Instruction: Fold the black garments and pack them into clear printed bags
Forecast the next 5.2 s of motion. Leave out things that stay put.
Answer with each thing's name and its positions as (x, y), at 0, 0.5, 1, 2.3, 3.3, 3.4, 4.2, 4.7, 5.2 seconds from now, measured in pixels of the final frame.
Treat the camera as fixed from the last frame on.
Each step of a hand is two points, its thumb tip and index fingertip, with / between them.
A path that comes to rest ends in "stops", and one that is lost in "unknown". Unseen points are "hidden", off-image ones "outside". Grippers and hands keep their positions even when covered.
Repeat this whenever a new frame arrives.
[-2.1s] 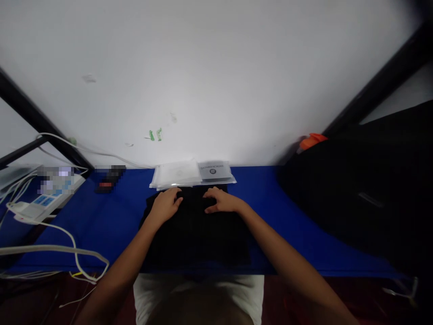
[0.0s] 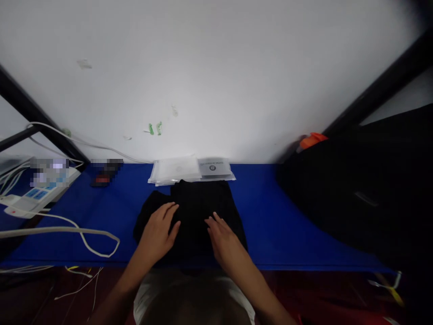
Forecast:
clear printed plastic bag: (215, 169) (215, 169) (215, 169) (193, 204) (204, 202) (204, 206) (206, 207) (208, 213) (192, 163)
folded black garment: (193, 222) (205, 222) stops
left hand: (178, 220)/(179, 205) (193, 230)/(187, 207) (196, 227)/(191, 205) (180, 213)/(186, 215) (169, 206)/(174, 205) (172, 216)/(176, 216) (193, 210)/(196, 211) (186, 237)/(207, 226) (170, 173)/(178, 166)
right hand: (213, 231)/(201, 221) (212, 239)/(219, 217) (219, 192)/(212, 186) (214, 217)/(210, 212) (243, 213)/(250, 226) (244, 217)/(250, 229) (209, 221)/(195, 206) (231, 262)/(206, 246) (231, 255)/(211, 243)

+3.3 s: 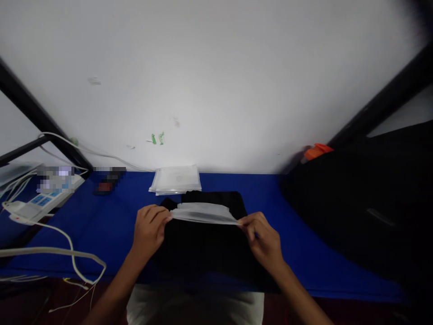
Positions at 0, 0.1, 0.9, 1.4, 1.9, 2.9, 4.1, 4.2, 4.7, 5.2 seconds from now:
clear printed plastic bag: (203, 214) (204, 219) (205, 219) (207, 226) (192, 174) (176, 178) stops
left hand: (168, 217)/(173, 217) (171, 228)/(174, 228) (192, 222)/(194, 223) (184, 251)/(207, 240) (169, 183)/(177, 177) (174, 242)/(188, 209) (182, 227)/(188, 222) (179, 216)/(183, 218) (181, 207)/(185, 207) (184, 209)/(187, 206)
right hand: (245, 227)/(252, 242) (245, 231)/(251, 246) (209, 234)/(195, 218) (231, 283)/(204, 262) (231, 276)/(209, 260) (251, 247)/(228, 245) (246, 243)/(238, 235) (245, 236)/(238, 231) (235, 199)/(232, 199) (226, 199)/(224, 193)

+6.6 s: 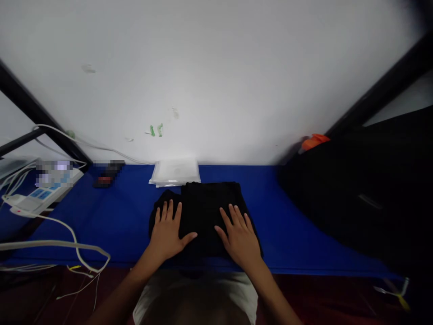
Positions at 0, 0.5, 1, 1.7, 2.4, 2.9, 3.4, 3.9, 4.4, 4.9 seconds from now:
left hand: (195, 232)/(179, 203) (189, 235)/(175, 206) (188, 220)/(174, 198) (204, 214)/(196, 191) (201, 212)/(197, 192) (201, 212)/(197, 193) unknown
right hand: (215, 225)/(221, 208) (213, 227)/(222, 207) (214, 224)/(226, 206) (210, 199)/(218, 185) (213, 203)/(219, 188) stops

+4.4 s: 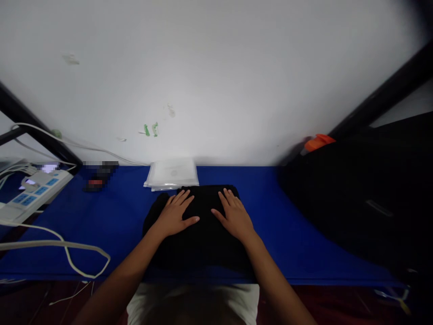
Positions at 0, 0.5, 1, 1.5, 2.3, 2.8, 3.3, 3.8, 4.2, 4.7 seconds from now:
right hand: (212, 209)/(218, 192) (212, 209)/(219, 192) (212, 209)/(218, 192) (212, 209)/(218, 192) (212, 208)/(219, 192) (212, 209)/(219, 192) (212, 209)/(218, 192) (212, 209)/(218, 193) (217, 217)/(220, 197) (230, 251)/(230, 223)

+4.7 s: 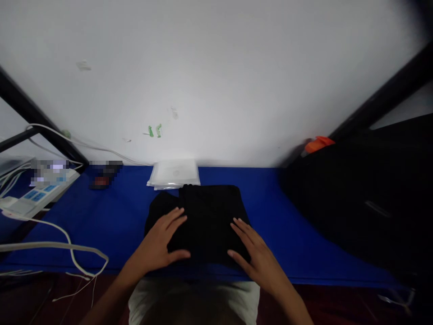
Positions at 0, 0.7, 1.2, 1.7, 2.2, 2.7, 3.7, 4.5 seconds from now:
left hand: (188, 251)/(187, 217) (182, 193)/(183, 185) (187, 194)/(189, 186) (180, 224)/(182, 221) (161, 218)/(160, 221) (160, 224)/(159, 217) (167, 216)/(157, 210) (200, 228)/(206, 220)
right hand: (230, 249)/(230, 222) (235, 193)/(232, 184) (238, 197)/(233, 196) (242, 228)/(244, 233) (240, 222)/(239, 223) (240, 221)/(239, 221) stops

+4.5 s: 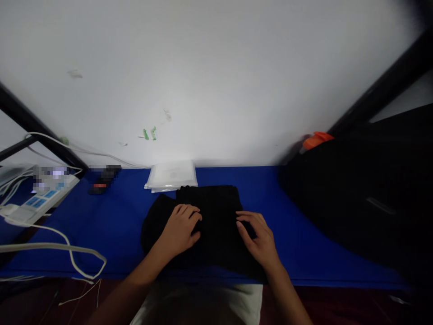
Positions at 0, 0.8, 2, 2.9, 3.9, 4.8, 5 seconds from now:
clear printed plastic bag: (173, 174) (175, 174) (184, 177) (188, 198) (203, 220) (192, 220) (191, 226)
left hand: (197, 230)/(203, 222) (163, 185)/(166, 184) (173, 200)/(189, 190) (179, 222)/(201, 211) (190, 239)/(201, 236) (163, 223)/(166, 226) (172, 233)/(175, 235)
right hand: (239, 223)/(237, 219) (236, 261)/(214, 239) (233, 259)/(213, 241) (233, 246)/(208, 222) unknown

